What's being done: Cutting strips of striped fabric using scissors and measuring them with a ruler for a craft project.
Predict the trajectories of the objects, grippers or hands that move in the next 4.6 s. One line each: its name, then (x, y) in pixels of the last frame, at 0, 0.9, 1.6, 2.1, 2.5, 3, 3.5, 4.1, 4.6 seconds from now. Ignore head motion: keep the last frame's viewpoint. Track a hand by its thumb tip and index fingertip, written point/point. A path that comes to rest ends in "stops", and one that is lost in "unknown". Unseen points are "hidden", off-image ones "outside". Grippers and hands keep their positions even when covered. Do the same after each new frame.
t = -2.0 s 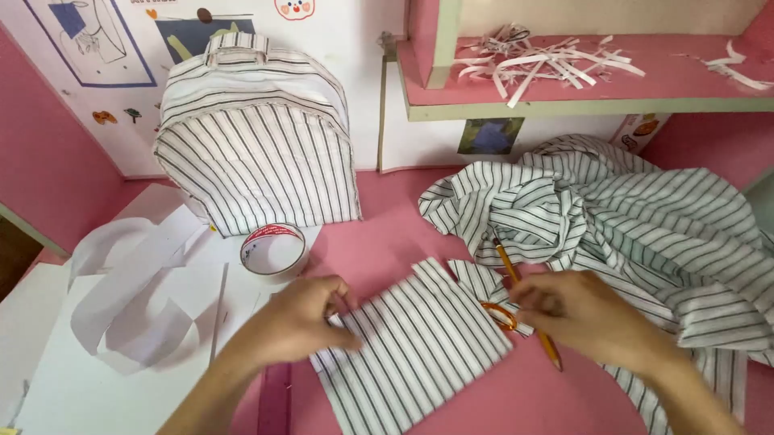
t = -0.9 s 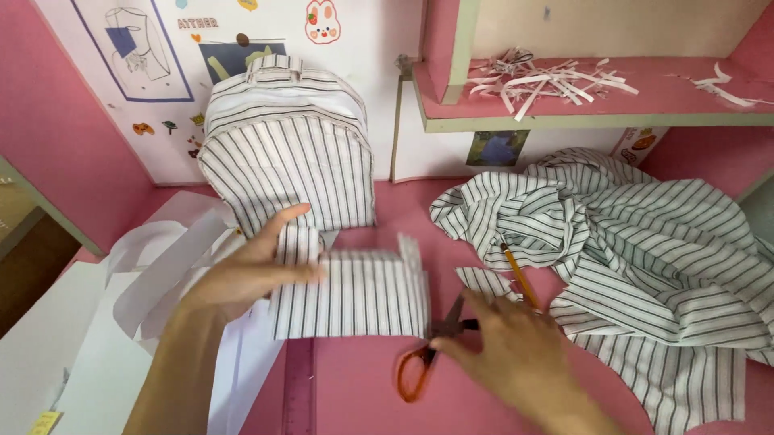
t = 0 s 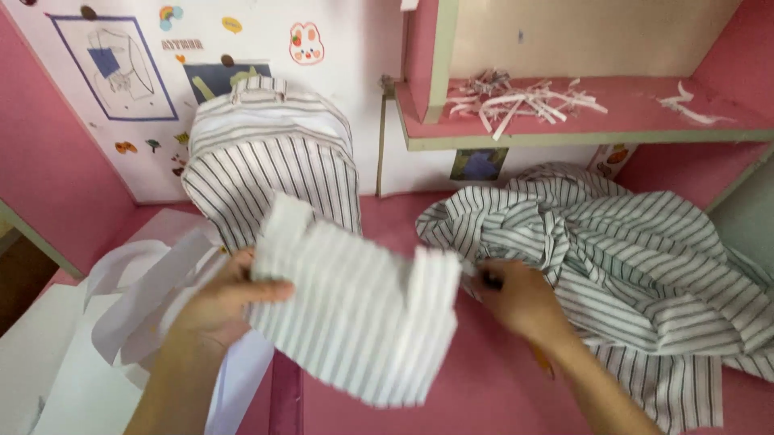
cut striped fabric panel: (357, 308) (381, 348) (349, 343) (348, 341) (347, 344) (327, 358) (355, 356) (378, 318) (321, 319)
orange-handled scissors: (490, 280) (433, 291) (418, 307) (408, 307) (407, 312) (436, 315) (435, 288) (475, 257) (470, 285)
small striped fabric scrap: (469, 271) (415, 209) stops
left hand: (300, 294)/(301, 267) (390, 322)/(341, 318) (354, 272)/(337, 295) (364, 278)/(340, 300) (362, 279)/(341, 301) (364, 312)/(341, 327) (397, 339)/(381, 328) (373, 283)/(363, 299) (326, 272)/(334, 270)
right hand: (470, 286)/(469, 276) (395, 307)/(413, 312) (415, 328)/(394, 309) (400, 335)/(385, 307) (397, 339)/(393, 305) (436, 348)/(416, 310) (415, 323)/(415, 293) (443, 276)/(460, 255) (462, 309)/(440, 297)

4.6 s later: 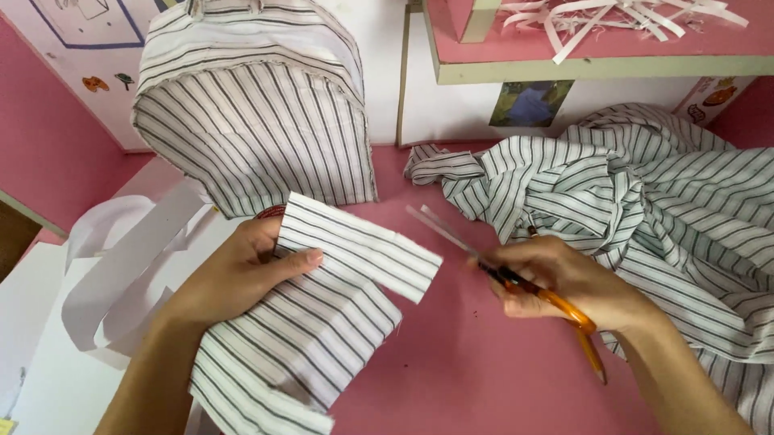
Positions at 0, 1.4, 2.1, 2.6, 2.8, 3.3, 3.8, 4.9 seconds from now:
cut striped fabric panel: (312, 312) (302, 313) (302, 318) (297, 316) (298, 317) (307, 323) (306, 321) (313, 325)
orange-handled scissors: (508, 275) (480, 296) (472, 304) (467, 298) (470, 302) (461, 303) stops
left hand: (318, 253)/(330, 249) (308, 261)/(326, 255) (313, 265)/(332, 262) (306, 260)/(320, 265) (308, 263)/(327, 266) (318, 269)/(337, 272) (315, 267)/(324, 274) (326, 274)/(343, 276)
right hand: (496, 311)/(466, 286) (467, 340)/(469, 317) (463, 349)/(438, 311) (450, 340)/(434, 311) (471, 345)/(467, 281) (441, 349)/(491, 324) (441, 345)/(438, 299) (437, 350)/(489, 326)

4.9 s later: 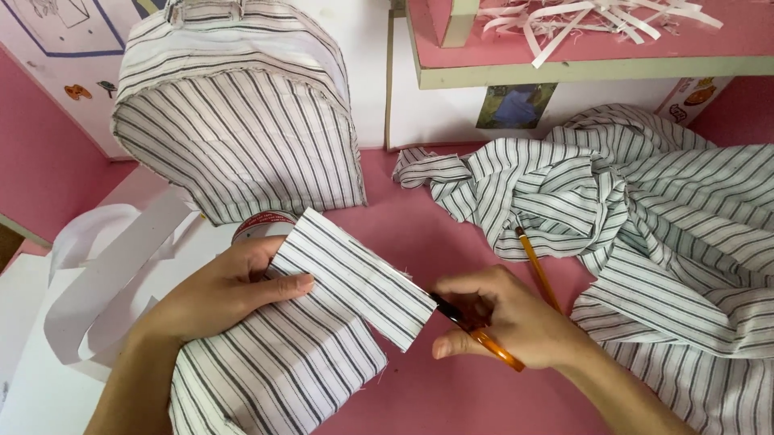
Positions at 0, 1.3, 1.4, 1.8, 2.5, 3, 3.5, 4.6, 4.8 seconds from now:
cut striped fabric panel: (302, 332) (306, 334) (304, 334) (302, 332) (304, 331) (318, 335) (329, 338) (301, 333) (288, 328)
orange-handled scissors: (447, 309) (442, 311) (442, 310) (440, 307) (449, 316) (465, 267) (460, 268) (473, 258) (462, 278)
left hand: (315, 281)/(333, 282) (318, 285)/(331, 289) (316, 285)/(326, 292) (314, 281)/(331, 285) (317, 284)/(332, 291) (333, 287)/(343, 290) (348, 295)/(361, 292) (315, 277)/(335, 277) (300, 274)/(319, 274)
right hand: (426, 355)/(478, 329) (422, 364)/(448, 331) (422, 364)/(455, 331) (414, 360)/(421, 321) (428, 363)/(447, 335) (430, 312)/(433, 275) (426, 298)/(432, 270) (438, 287)/(440, 265) (434, 309)/(425, 281)

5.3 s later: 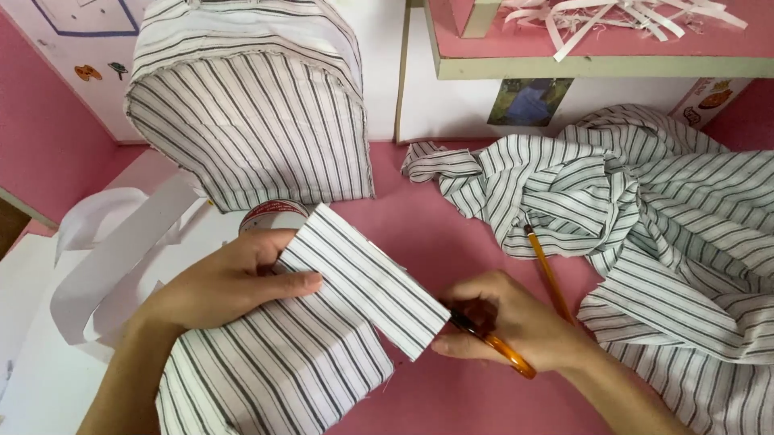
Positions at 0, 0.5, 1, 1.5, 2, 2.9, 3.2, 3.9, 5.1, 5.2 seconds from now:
cut striped fabric panel: (305, 329) (310, 336) (307, 335) (310, 335) (308, 334) (316, 340) (313, 335) (326, 343) stops
orange-handled scissors: (463, 323) (458, 326) (456, 321) (461, 327) (460, 331) (454, 328) (451, 329) (466, 348) (451, 331) (450, 329)
left hand: (322, 279)/(322, 286) (331, 285)/(282, 286) (329, 285)/(269, 278) (332, 287)/(283, 286) (330, 284)/(281, 285) (341, 294)/(349, 301) (335, 291)/(329, 301) (347, 302)/(362, 302) stops
right hand: (425, 351)/(465, 345) (430, 341)/(447, 341) (425, 343)/(449, 347) (421, 346)/(447, 345) (424, 341)/(451, 343) (439, 341)/(460, 343) (439, 343)/(450, 346) (427, 342)/(403, 333) (434, 347)/(422, 347) (430, 347)/(430, 350)

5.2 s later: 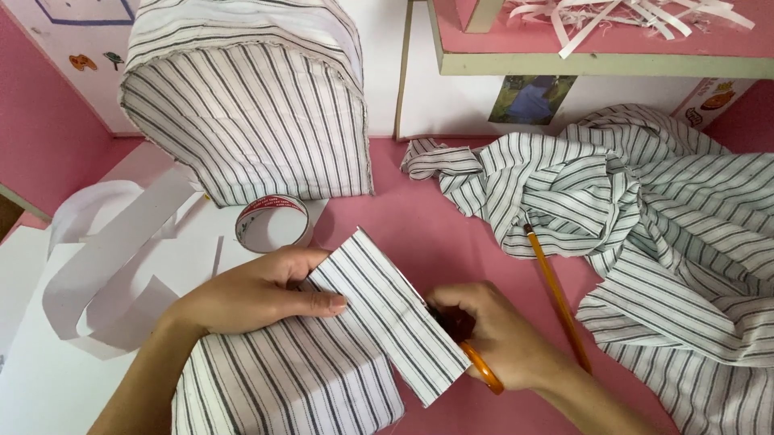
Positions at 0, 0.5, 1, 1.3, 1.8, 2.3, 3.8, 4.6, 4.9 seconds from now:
cut striped fabric panel: (322, 346) (321, 346) (320, 342) (327, 353) (318, 358) (315, 358) (314, 363) stops
orange-handled scissors: (450, 329) (441, 321) (449, 322) (449, 333) (446, 337) (445, 341) (446, 346) (435, 339) (434, 342)
left hand: (344, 303)/(363, 298) (346, 304)/(358, 303) (346, 299)/(364, 292) (366, 283)/(328, 308) (364, 289)/(323, 316) (360, 287)/(301, 306) (363, 291)/(302, 308) stops
right hand: (430, 347)/(430, 350) (439, 338)/(453, 344) (443, 342)/(448, 343) (448, 351)/(450, 350) (423, 357)/(444, 355) (423, 349)/(446, 355) (417, 352)/(420, 363) (409, 353)/(429, 360) (401, 360)/(423, 365)

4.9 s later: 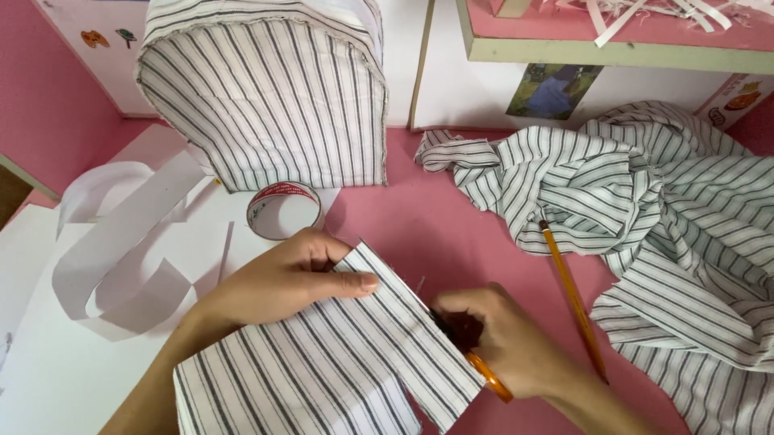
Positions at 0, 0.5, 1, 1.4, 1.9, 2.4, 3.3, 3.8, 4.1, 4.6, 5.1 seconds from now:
cut striped fabric panel: (329, 355) (324, 348) (332, 353) (329, 354) (329, 354) (331, 358) (383, 314) (392, 298) (416, 286) (393, 272) (334, 217)
orange-handled scissors: (450, 334) (444, 331) (454, 335) (446, 334) (443, 323) (444, 336) (490, 250) (490, 244) (542, 229) (535, 227) (482, 289)
left hand: (381, 285)/(323, 296) (378, 279)/(314, 294) (382, 289)/(331, 303) (382, 290)/(348, 313) (380, 292)/(342, 314) (384, 296)/(370, 318) (366, 231)/(382, 213) (354, 215)/(364, 200) (421, 313)/(426, 257) (387, 252)/(391, 225) (326, 207)/(322, 173)
right hand: (415, 350)/(438, 357) (436, 345)/(445, 351) (432, 353)/(429, 353) (424, 349)/(442, 354) (418, 336)/(424, 345) (435, 352)/(442, 350) (485, 283)/(481, 234) (471, 289)/(463, 221) (490, 258)/(519, 218) (490, 252)/(507, 212) (500, 317)/(457, 327)

